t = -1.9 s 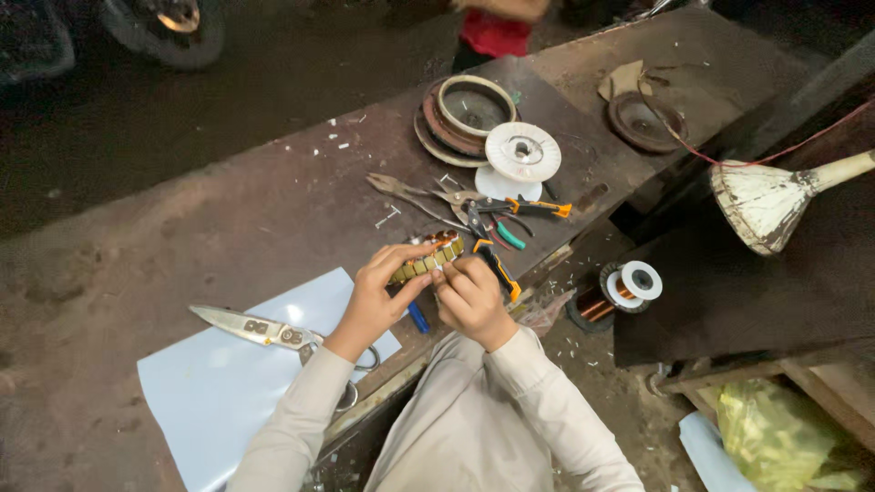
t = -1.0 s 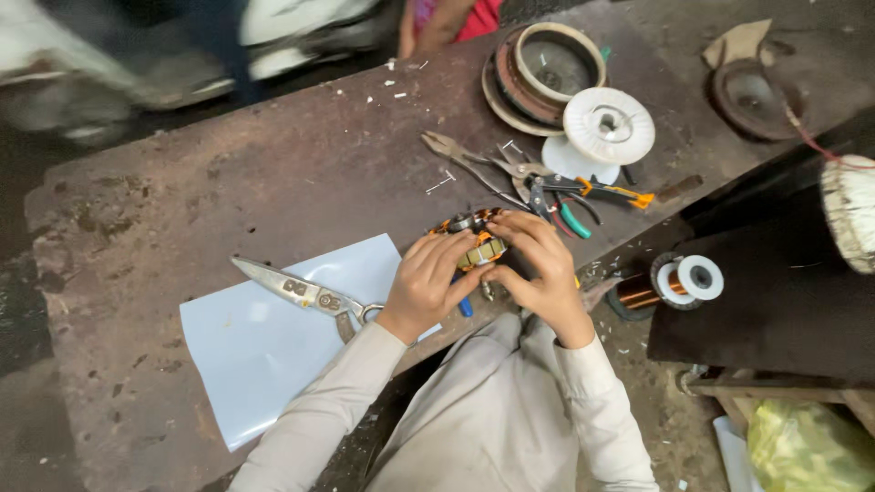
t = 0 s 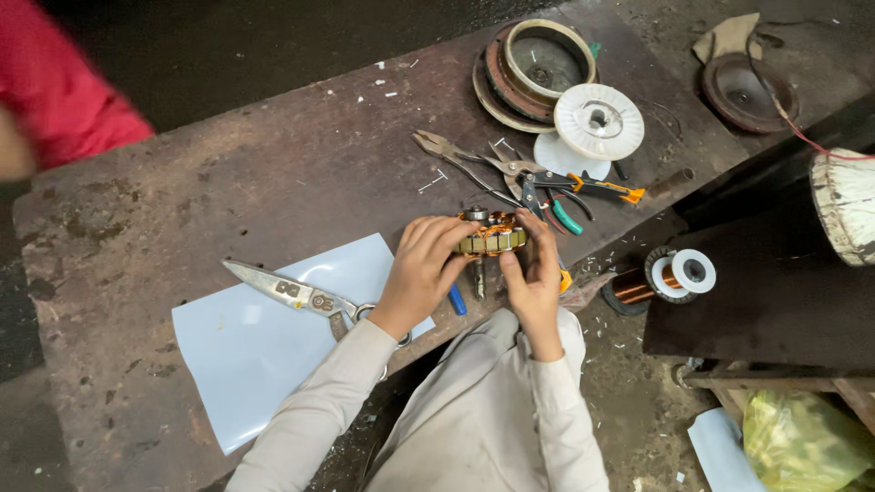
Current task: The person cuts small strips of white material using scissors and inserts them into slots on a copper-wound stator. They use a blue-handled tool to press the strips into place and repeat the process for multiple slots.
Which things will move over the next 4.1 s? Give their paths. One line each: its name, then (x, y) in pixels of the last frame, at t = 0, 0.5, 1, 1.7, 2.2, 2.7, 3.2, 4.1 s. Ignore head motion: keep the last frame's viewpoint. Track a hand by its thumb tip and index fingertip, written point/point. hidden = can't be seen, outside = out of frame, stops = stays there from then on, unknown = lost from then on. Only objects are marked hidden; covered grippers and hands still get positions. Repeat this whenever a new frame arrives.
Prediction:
copper-wound stator: (489, 238) (480, 239) (481, 241) (481, 241) (480, 240) (477, 245) (474, 242) (464, 239)
left hand: (467, 261)/(471, 228) (468, 267)/(487, 237) (468, 273)/(476, 240) (469, 272)/(480, 240) (464, 276)/(478, 244) (477, 279)/(475, 245) (475, 272)/(473, 242) (342, 340)/(312, 300)
right hand: (503, 253)/(520, 219) (488, 264)/(496, 259) (485, 268)/(494, 264) (486, 270)/(499, 264) (486, 264)/(494, 265) (487, 266)/(496, 267) (481, 269)/(483, 267) (383, 333)/(383, 304)

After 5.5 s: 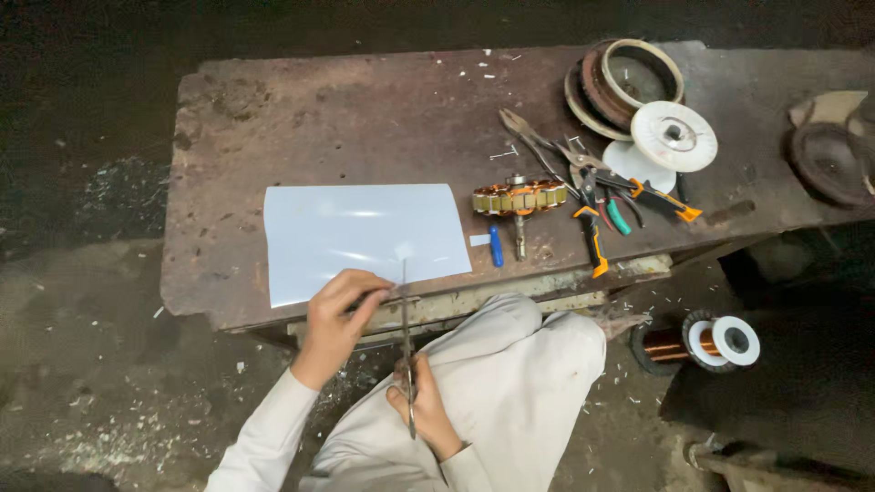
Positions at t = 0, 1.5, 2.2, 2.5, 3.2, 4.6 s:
large metal scissors: (407, 348) (407, 353) (401, 338) (400, 336) (438, 419) (411, 454)
small white strip: (396, 291) (385, 291) (382, 271) (379, 263) (409, 301) (421, 338)
left hand: (382, 296)/(384, 283) (383, 294)/(382, 279) (382, 275)/(379, 260) (379, 266)/(375, 252) (402, 309)/(401, 296) (421, 331)/(420, 327)
right hand: (388, 386)/(399, 370) (390, 395)/(401, 389) (393, 386)/(399, 376) (391, 387)/(404, 381) (485, 406)/(477, 379) (425, 336)/(421, 330)

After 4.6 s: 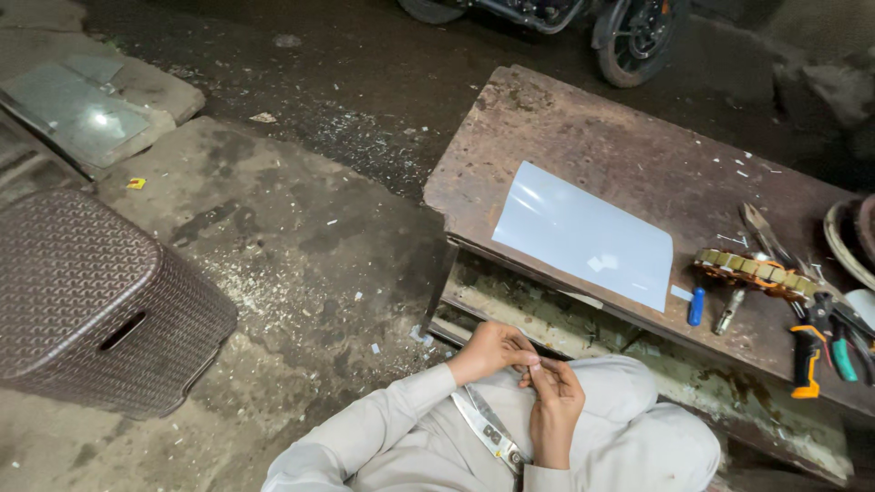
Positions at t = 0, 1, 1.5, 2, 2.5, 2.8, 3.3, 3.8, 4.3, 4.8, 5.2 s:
copper-wound stator: (756, 275) (756, 275) (756, 275) (756, 275) (756, 275) (756, 275) (752, 296) stops
small white strip: (535, 364) (522, 357) (511, 366) (505, 374) (612, 352) (731, 327) (748, 336) (744, 340) stops
left hand: (544, 356)/(542, 352) (526, 355)/(532, 343) (505, 363)/(506, 359) (499, 371)/(498, 368) (538, 375)/(533, 368) (712, 318)/(727, 279) (722, 326)/(744, 294) (731, 326)/(751, 295) (726, 323)/(739, 293) (719, 325)/(739, 297) (714, 323)/(741, 295)
right hand: (536, 366)/(534, 359) (521, 363)/(521, 356) (509, 372)/(511, 366) (501, 377)/(504, 373) (534, 385)/(544, 372) (727, 340)/(742, 336) (751, 356)/(767, 352) (754, 358)/(768, 356) (744, 357)/(756, 346) (745, 349)/(755, 349) (747, 349)/(761, 351)

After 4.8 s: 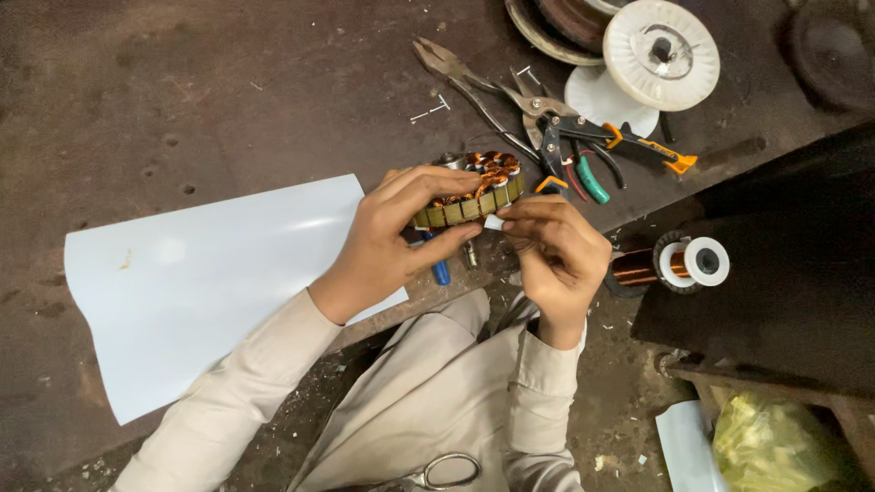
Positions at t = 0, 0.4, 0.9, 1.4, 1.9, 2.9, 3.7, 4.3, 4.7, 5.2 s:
copper-wound stator: (472, 197) (471, 197) (472, 197) (472, 196) (476, 195) (483, 190) (467, 191) (454, 186) (468, 191) (470, 193)
small white strip: (494, 223) (497, 225) (493, 227) (496, 230) (495, 224) (500, 243) (493, 227) (483, 210) (504, 205) (498, 216)
left hand: (472, 234)/(468, 191) (466, 238)/(468, 190) (470, 238)/(471, 192) (470, 241)/(472, 193) (475, 235)/(478, 189) (473, 233)/(483, 203) (442, 239)/(475, 214) (436, 230)/(462, 211) (463, 229)/(458, 180) (467, 228)/(462, 187)
right hand: (510, 229)/(516, 229) (511, 233)/(520, 233) (514, 241)/(518, 238) (519, 241)/(521, 234) (513, 244)/(516, 241) (510, 249)/(519, 237) (502, 235)/(514, 223) (498, 220)/(504, 214) (519, 213)/(522, 209) (515, 226)/(519, 224)

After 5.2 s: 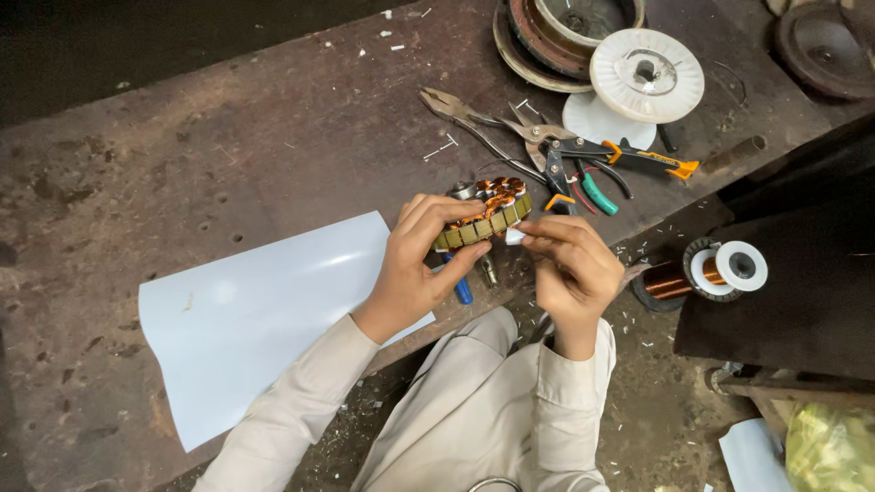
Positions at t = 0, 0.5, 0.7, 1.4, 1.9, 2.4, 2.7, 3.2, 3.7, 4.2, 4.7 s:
left hand: (485, 250)/(476, 213) (488, 248)/(480, 212) (488, 247)/(482, 210) (496, 240)/(491, 204) (498, 239)/(494, 202) (489, 239)/(492, 199) (485, 239)/(488, 200) (496, 235)/(492, 201) stops
right hand: (532, 245)/(534, 242) (532, 244)/(533, 241) (529, 243)/(532, 244) (521, 244)/(523, 244) (519, 252)/(517, 244) (514, 249)/(511, 238) (507, 241)/(512, 245) (522, 246)/(512, 230) (555, 249)/(547, 238) (554, 246)/(544, 237) (543, 250)/(528, 234)

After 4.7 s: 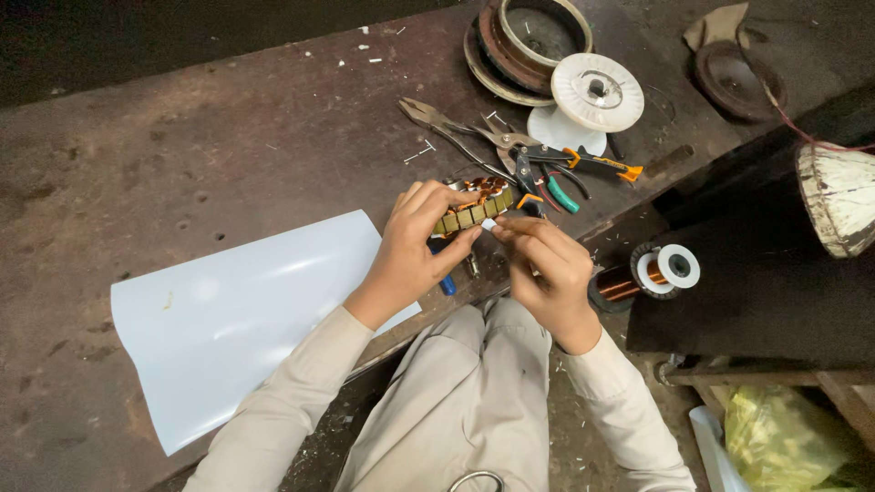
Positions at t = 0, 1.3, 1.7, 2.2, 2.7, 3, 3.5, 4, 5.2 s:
copper-wound stator: (473, 208) (474, 207) (475, 207) (477, 206) (490, 201) (499, 179) (503, 173) (499, 162) (478, 219)
small white strip: (488, 224) (490, 223) (490, 222) (492, 222) (506, 210) (520, 184) (523, 175) (515, 167) (493, 230)
left hand: (476, 233)/(471, 200) (478, 231)/(473, 197) (477, 232)/(475, 195) (480, 232)/(476, 197) (494, 224)/(495, 185) (506, 204)/(504, 173) (508, 198)/(509, 168) (500, 185)/(503, 154) (491, 250)/(473, 208)
right hand: (515, 247)/(502, 232) (516, 245)/(501, 229) (518, 245)/(505, 232) (512, 241)/(502, 229) (515, 228)/(515, 226) (523, 218)/(522, 191) (522, 203)/(525, 183) (490, 179)/(488, 173) (483, 253)/(487, 187)

